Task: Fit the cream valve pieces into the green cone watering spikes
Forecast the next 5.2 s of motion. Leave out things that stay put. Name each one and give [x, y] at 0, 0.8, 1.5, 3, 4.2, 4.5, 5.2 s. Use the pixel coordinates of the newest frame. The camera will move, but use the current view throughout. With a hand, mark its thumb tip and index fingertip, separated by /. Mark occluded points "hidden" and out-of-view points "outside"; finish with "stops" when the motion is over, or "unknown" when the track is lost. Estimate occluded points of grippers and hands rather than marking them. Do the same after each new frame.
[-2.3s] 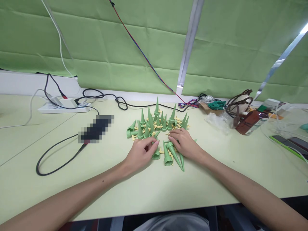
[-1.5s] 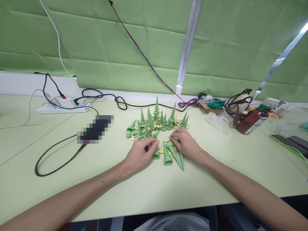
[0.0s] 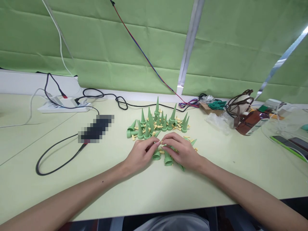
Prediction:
green cone watering spike: [156, 154] [156, 154] [156, 152] [157, 147] [157, 142] stops
left hand: [159, 143]/[160, 148] [159, 143]/[160, 148] [160, 146]/[159, 148] [160, 146]/[161, 142] [159, 145]/[164, 142] stops

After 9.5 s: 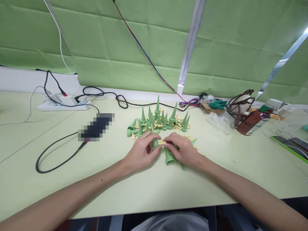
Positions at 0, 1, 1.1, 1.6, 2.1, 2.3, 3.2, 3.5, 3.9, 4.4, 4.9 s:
right hand: [167, 144]/[163, 145] [166, 145]/[162, 141] [167, 145]/[162, 143] [166, 144]/[166, 147] [165, 145]/[163, 142] [166, 145]/[162, 144] [165, 145]/[165, 145] [166, 145]/[164, 145] [166, 143]/[166, 148] stops

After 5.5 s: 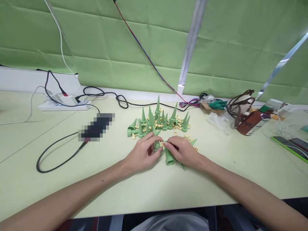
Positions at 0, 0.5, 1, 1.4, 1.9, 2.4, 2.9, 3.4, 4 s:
right hand: [165, 144]/[171, 151] [166, 146]/[166, 148] [165, 145]/[168, 152] [165, 147]/[165, 148] [166, 145]/[167, 150] stops

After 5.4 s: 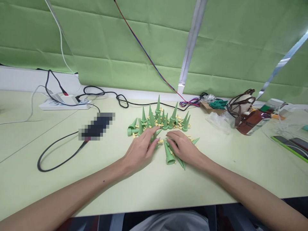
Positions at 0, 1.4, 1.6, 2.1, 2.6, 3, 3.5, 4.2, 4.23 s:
green cone watering spike: [154, 137] [154, 137] [154, 137] [156, 135] [156, 135] [166, 133] [169, 132] stops
cream valve piece: [160, 141] [158, 132] [158, 132] [163, 136] [163, 136] hidden hidden hidden hidden
left hand: [157, 139]/[160, 128] [154, 135]/[154, 124] [155, 136]/[155, 127] [157, 137]/[160, 126] [157, 136]/[159, 124] [156, 138]/[157, 127] [160, 146]/[165, 144] [162, 148]/[166, 145] [163, 149]/[167, 147]
right hand: [169, 139]/[164, 138] [170, 138]/[169, 143] [170, 139]/[169, 144] [170, 138]/[168, 143] [170, 139]/[168, 143] [170, 138]/[168, 142] [169, 139]/[168, 143] [169, 139]/[165, 138] [169, 139]/[165, 138]

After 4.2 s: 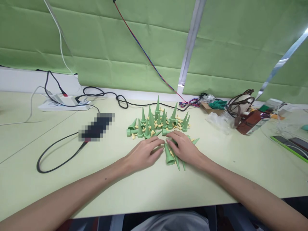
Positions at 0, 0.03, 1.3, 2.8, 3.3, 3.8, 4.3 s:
green cone watering spike: [169, 155] [169, 155] [160, 154] [159, 143] stops
cream valve piece: hidden hidden [172, 157] [167, 155] [167, 154] [167, 154] hidden
left hand: [162, 148]/[166, 146] [163, 150]/[167, 148] [164, 153]/[162, 157] [162, 147]/[163, 150] [161, 148]/[162, 150] [161, 148]/[162, 150] [162, 149]/[166, 147]
right hand: [168, 139]/[165, 138] [168, 139]/[165, 138] [169, 142]/[170, 148] [171, 158]/[174, 157] [169, 156]/[173, 158] stops

